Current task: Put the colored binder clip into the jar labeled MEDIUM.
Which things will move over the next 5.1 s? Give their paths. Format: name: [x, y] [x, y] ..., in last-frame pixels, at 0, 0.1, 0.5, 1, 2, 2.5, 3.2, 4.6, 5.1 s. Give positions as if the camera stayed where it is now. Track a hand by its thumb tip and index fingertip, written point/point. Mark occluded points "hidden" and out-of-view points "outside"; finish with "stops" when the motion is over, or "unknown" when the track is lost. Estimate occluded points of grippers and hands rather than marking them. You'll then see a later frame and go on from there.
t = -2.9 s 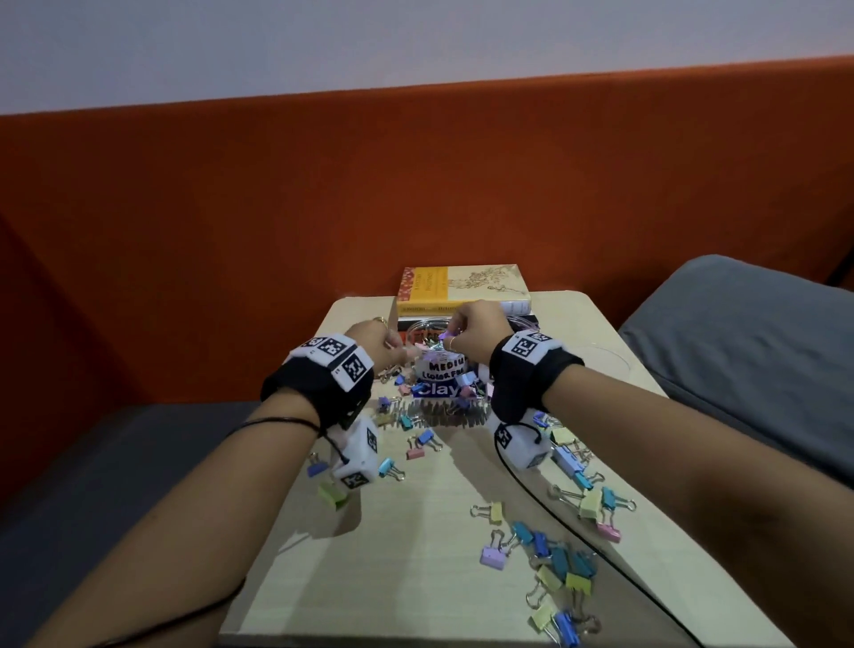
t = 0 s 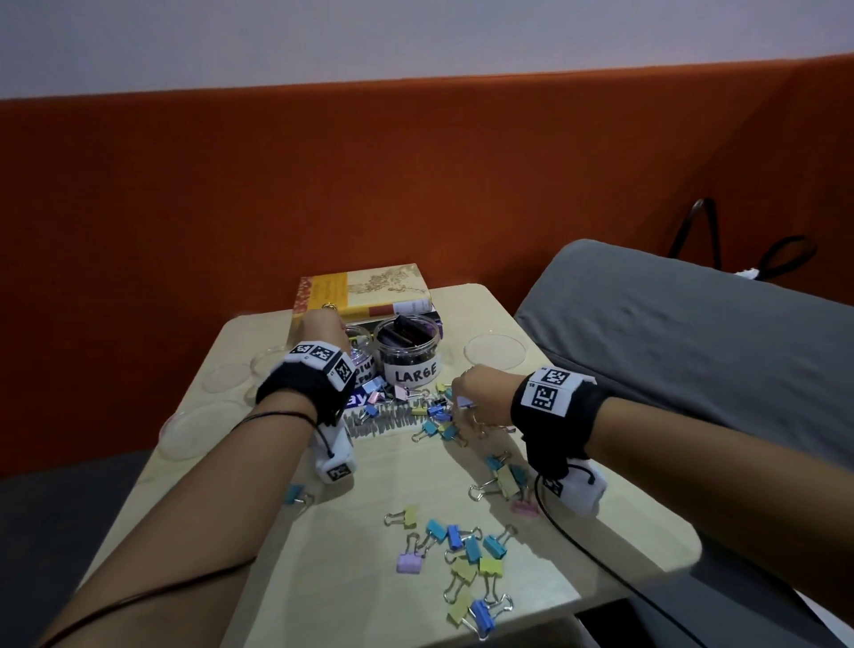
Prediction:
lavender binder clip: [463, 401] [466, 389] [390, 303] hidden hidden hidden hidden hidden hidden
pale pink binder clip: [402, 391] [402, 391] [402, 391] hidden hidden hidden hidden hidden [407, 369]
right hand: [469, 406]/[466, 401] [466, 395]/[465, 389] [378, 311]/[378, 309] [339, 343]/[336, 315] [545, 413]/[531, 403] [521, 404]/[505, 387] [344, 331]/[350, 331] [421, 397]/[426, 406] [406, 363]/[398, 356]

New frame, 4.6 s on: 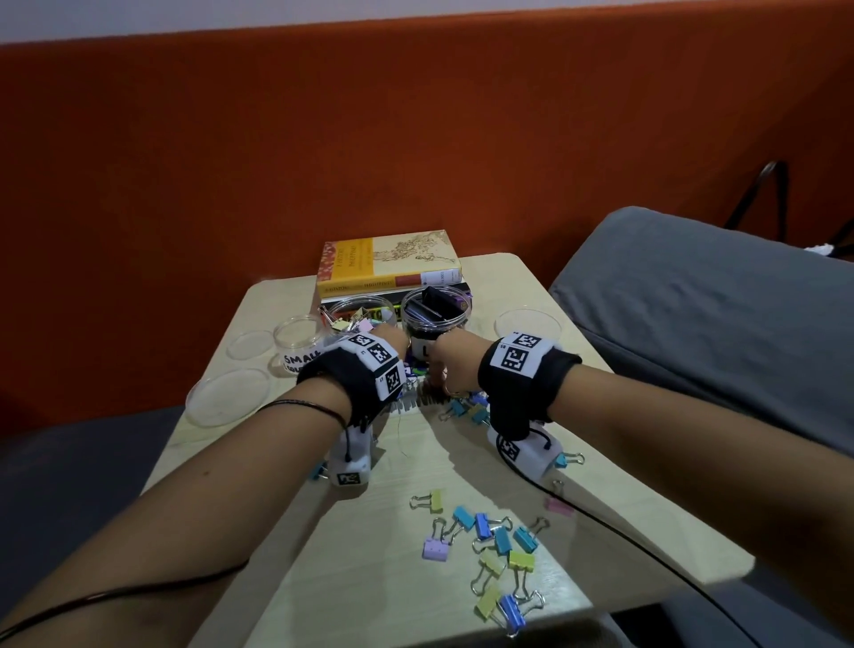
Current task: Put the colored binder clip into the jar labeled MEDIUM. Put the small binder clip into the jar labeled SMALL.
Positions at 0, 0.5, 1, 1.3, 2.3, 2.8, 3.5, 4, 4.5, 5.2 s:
blue binder clip: [511, 612] [511, 612] [511, 612] [511, 612] [511, 612] [511, 612] [505, 554] [501, 515] [448, 439] [288, 328]
teal binder clip: [526, 538] [526, 538] [526, 538] [526, 538] [526, 538] [526, 538] [515, 522] [496, 505] hidden hidden
blue binder clip: [483, 525] [483, 525] [483, 525] [483, 525] hidden hidden [444, 498] hidden hidden hidden
pale pink binder clip: hidden [435, 345] [362, 306] [358, 318] [358, 318] [358, 318] [358, 318] [358, 318] [358, 318] hidden
right hand: [448, 375]/[454, 385] [435, 339]/[426, 331] [352, 297]/[373, 298] [394, 288]/[391, 296] [500, 385]/[486, 370] [503, 417]/[489, 403] [517, 535]/[488, 516] [491, 526]/[476, 503] [451, 418]/[442, 413] [298, 311]/[293, 310]

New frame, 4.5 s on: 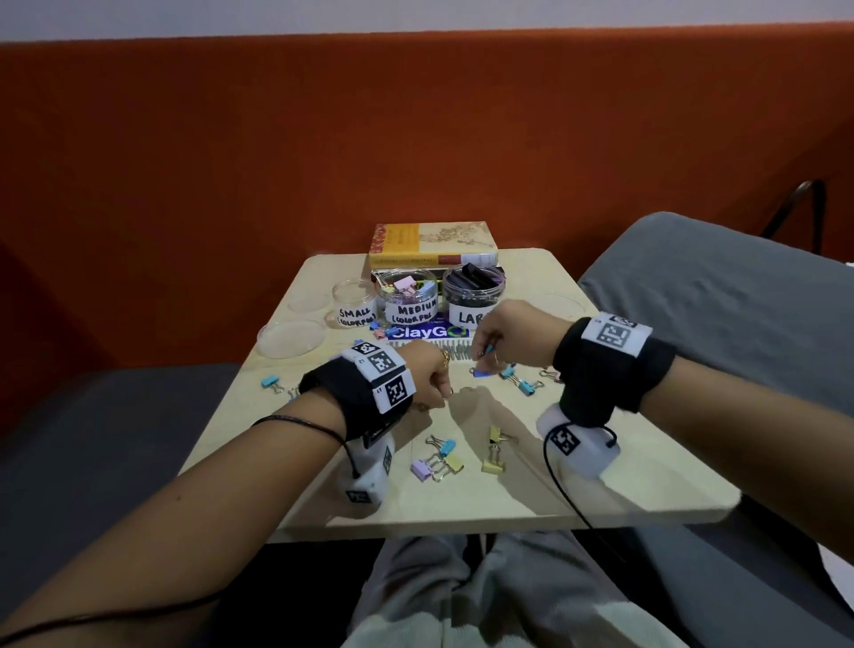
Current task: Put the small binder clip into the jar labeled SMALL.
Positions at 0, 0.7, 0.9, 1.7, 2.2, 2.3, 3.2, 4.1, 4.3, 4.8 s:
teal binder clip: [270, 381] [270, 381] hidden hidden hidden [299, 387] hidden hidden hidden hidden
blue binder clip: [482, 371] [350, 282] hidden hidden hidden hidden hidden hidden hidden hidden
left hand: [440, 397]/[442, 396] [326, 262]/[334, 261] [342, 267]/[350, 265] [304, 383]/[302, 365] [312, 402]/[301, 384] [309, 401]/[305, 387] [316, 395]/[314, 392] [360, 289]/[360, 290] [348, 314]/[349, 293] [332, 369]/[341, 363]
right hand: [483, 363]/[476, 360] [357, 271]/[352, 272] [376, 264]/[364, 267] [364, 350]/[356, 345] [371, 347]/[368, 341] [374, 348]/[371, 338] [380, 326]/[374, 329] [384, 333]/[381, 336] [383, 316]/[377, 320] [364, 287]/[346, 277]

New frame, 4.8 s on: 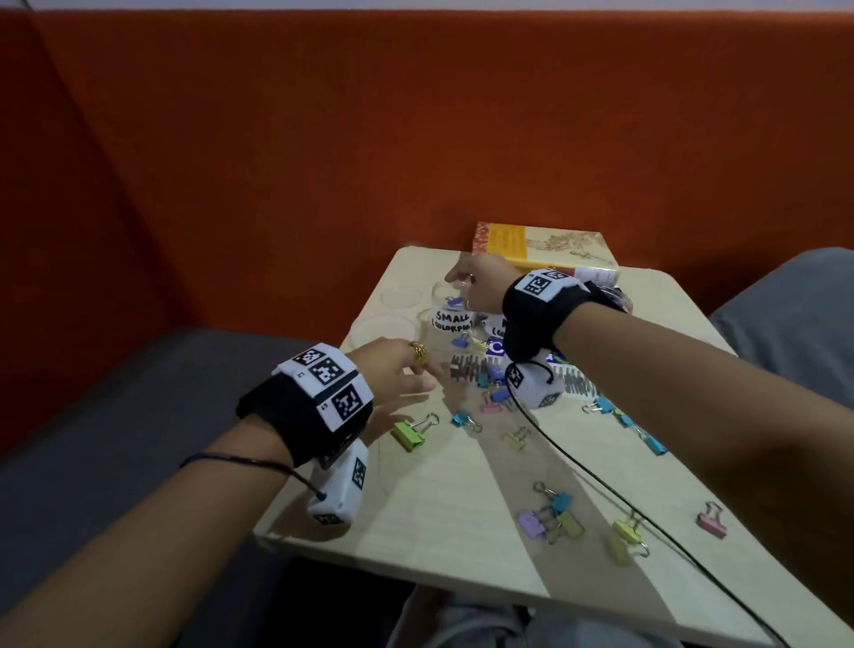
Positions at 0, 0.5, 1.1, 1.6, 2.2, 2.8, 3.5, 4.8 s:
green binder clip: [407, 433] [410, 437] [414, 442] hidden hidden hidden hidden [517, 309]
light blue binder clip: [460, 418] [460, 418] [456, 395] [423, 428] [424, 397] [444, 276] hidden hidden
left hand: [434, 382]/[442, 375] [457, 439]/[458, 401] [463, 407]/[457, 391] [426, 444]/[429, 421] [432, 411]/[432, 391] [450, 279]/[445, 279] [516, 275]/[492, 262] [501, 380]/[501, 379]
right hand: [471, 293]/[451, 278] [494, 376]/[477, 371] [499, 385]/[485, 371] [497, 362]/[490, 349] [468, 268]/[469, 256] [490, 268]/[489, 272] [517, 266]/[515, 271] [543, 348]/[529, 357]

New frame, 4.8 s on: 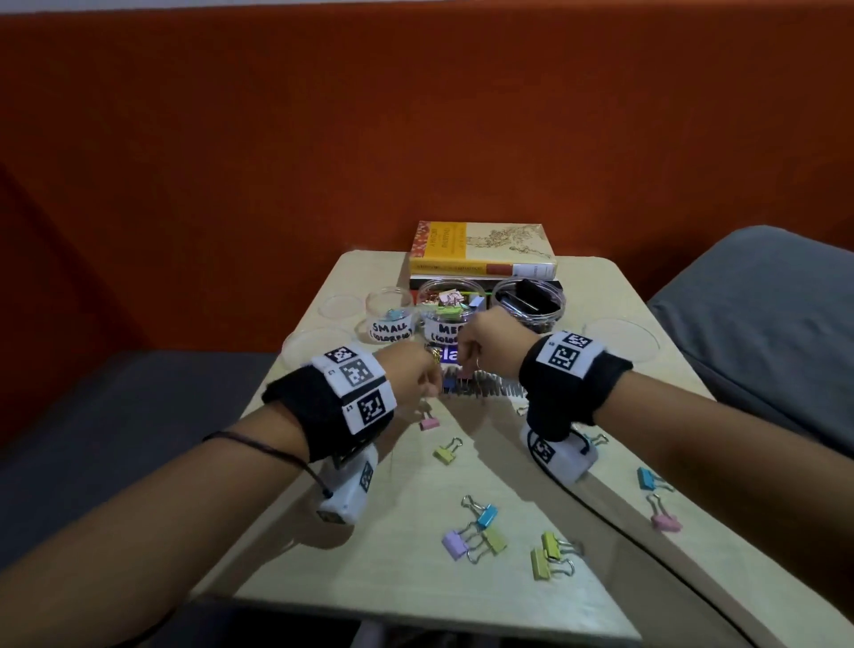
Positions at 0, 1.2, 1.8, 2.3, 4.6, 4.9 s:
left hand: [432, 390]/[435, 388] [415, 422]/[425, 410] [417, 420]/[395, 400] [399, 419]/[381, 413] unknown
right hand: [476, 352]/[463, 363] [462, 367]/[440, 370] [440, 394]/[448, 382] [449, 374]/[445, 374] [443, 349]/[423, 353] [414, 287]/[402, 290]

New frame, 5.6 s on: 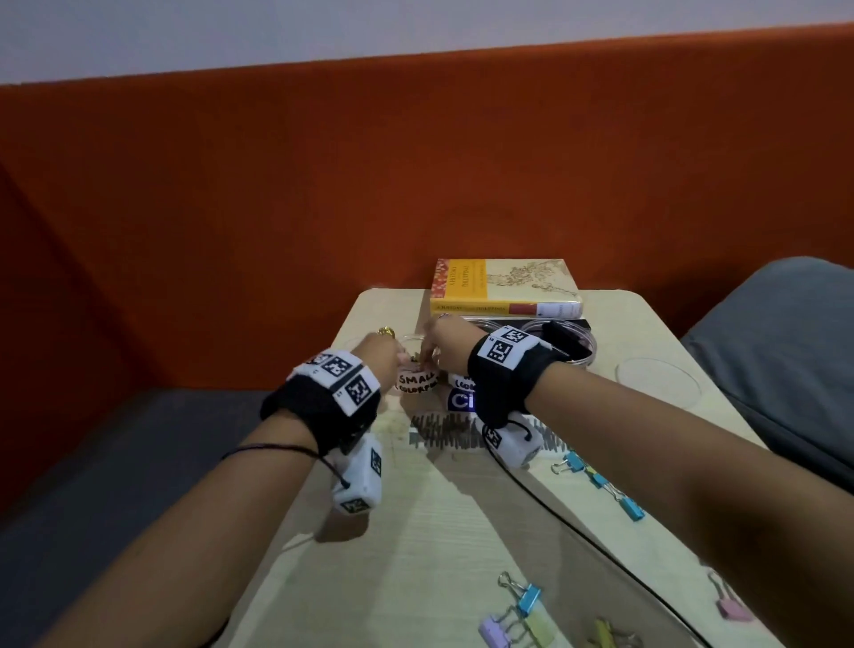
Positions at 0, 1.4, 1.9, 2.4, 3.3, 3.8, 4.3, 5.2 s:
lilac binder clip: [494, 632] hidden [488, 568] hidden hidden hidden hidden hidden
teal binder clip: [528, 597] [528, 597] [521, 544] [496, 487] hidden hidden hidden hidden
left hand: [395, 354]/[393, 364] [532, 646]/[543, 568] [518, 550]/[523, 537] [498, 498]/[506, 485] [422, 335]/[418, 327] [395, 365]/[411, 312] [418, 378]/[393, 302] [592, 585]/[569, 549]
right hand: [432, 363]/[420, 365] [577, 464]/[557, 446] [579, 451]/[562, 439] [555, 460]/[537, 453] [522, 454]/[512, 458] [477, 351]/[470, 358] [425, 334]/[421, 330] [600, 476]/[583, 459]

